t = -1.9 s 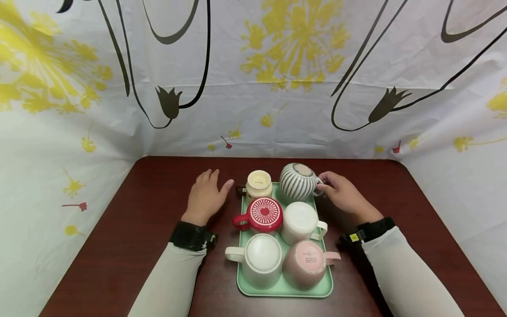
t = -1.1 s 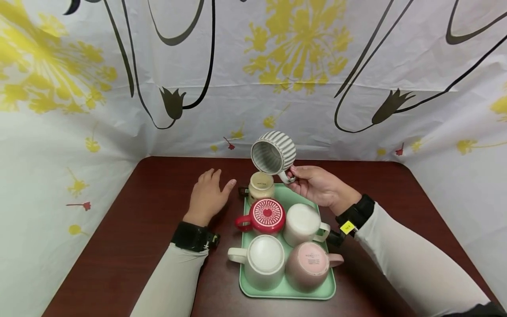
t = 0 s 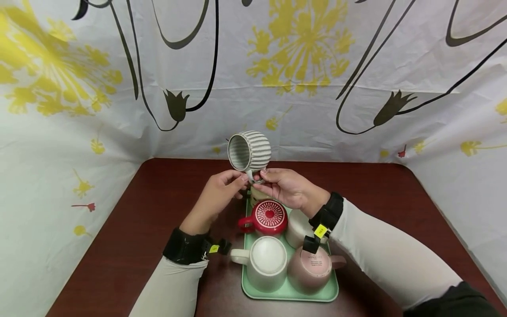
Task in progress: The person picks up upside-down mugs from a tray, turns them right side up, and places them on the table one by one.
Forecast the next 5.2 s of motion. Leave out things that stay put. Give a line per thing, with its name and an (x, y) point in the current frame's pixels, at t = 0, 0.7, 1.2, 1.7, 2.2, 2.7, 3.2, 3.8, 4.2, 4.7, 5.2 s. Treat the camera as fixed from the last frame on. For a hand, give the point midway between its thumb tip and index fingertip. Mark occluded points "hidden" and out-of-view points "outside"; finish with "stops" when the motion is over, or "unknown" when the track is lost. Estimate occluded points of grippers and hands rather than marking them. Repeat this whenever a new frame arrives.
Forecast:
gray and white striped mug: (250, 151) (254, 154) (251, 154) (237, 152) (226, 161) (220, 166) stops
left hand: (251, 178) (254, 179) (250, 176) (237, 172) (226, 176) (220, 179) (219, 180) (217, 179) (226, 173) (250, 186) (252, 191)
right hand: (260, 172) (251, 180) (248, 182) (279, 168) (331, 177) (339, 189) (341, 194) (340, 196) stops

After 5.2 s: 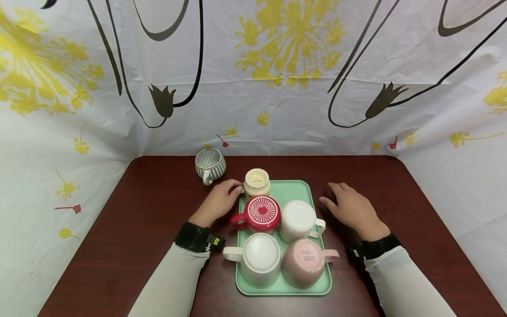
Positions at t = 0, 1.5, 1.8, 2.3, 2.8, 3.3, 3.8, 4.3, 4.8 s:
cream mug with bear print: (257, 183) (255, 180) (255, 176) (256, 163) (256, 156) (262, 157) (266, 154) (269, 152) (269, 149)
left hand: (245, 188) (243, 192) (242, 185) (240, 176) (240, 171) (249, 171) (257, 171) (267, 173) (279, 174)
right hand: (330, 193) (328, 194) (328, 194) (329, 194) (329, 195) (327, 194) (304, 188) (278, 183) (285, 173)

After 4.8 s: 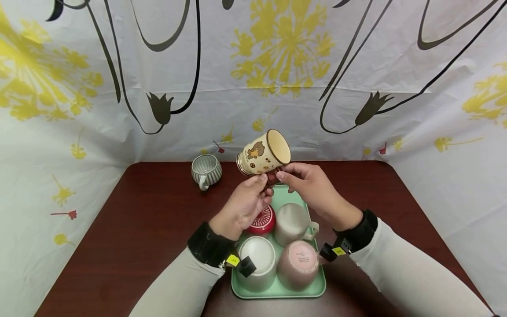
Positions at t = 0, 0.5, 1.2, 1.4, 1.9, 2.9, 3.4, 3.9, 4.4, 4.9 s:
cream mug with bear print: (264, 153) (268, 156) (268, 154) (267, 148) (253, 141) (237, 163) (232, 164) stops
left hand: (273, 178) (276, 183) (268, 188) (249, 185) (226, 196) (228, 204) stops
right hand: (279, 176) (279, 176) (275, 173) (273, 164) (255, 151) (240, 167) (234, 175) (235, 175) (251, 165) (291, 180)

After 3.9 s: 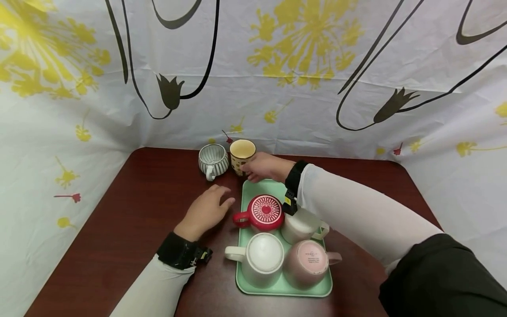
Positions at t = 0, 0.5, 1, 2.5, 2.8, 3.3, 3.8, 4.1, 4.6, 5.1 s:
white mug with steel interior: (300, 226) (300, 226) (300, 226) (300, 226) (303, 222) (304, 218) (312, 194) (314, 184) (312, 176) (311, 172)
right hand: (245, 169) (264, 159) (306, 177) (329, 232) (329, 233) (330, 225) (343, 202) (344, 193) (342, 186) (338, 181)

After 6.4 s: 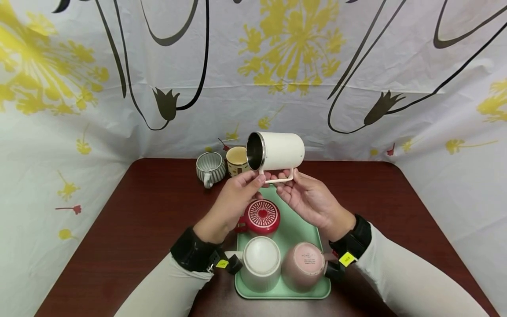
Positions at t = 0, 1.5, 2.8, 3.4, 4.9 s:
white mug with steel interior: (276, 151) (268, 150) (265, 163) stops
left hand: (269, 176) (269, 164) (267, 170) (267, 174) (241, 204)
right hand: (291, 170) (320, 206) (329, 214) (327, 217) (326, 220)

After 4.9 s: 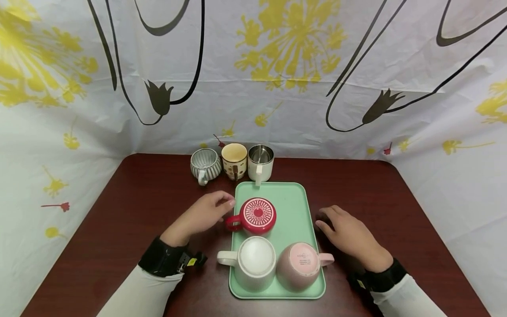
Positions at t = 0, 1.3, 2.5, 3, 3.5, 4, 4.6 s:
red mug with patterned base: (257, 217) (257, 217) (260, 214) (263, 196) (267, 177) (270, 175) (285, 162)
left hand: (236, 203) (240, 225) (243, 217) (244, 195) (242, 180) (246, 180) (259, 170)

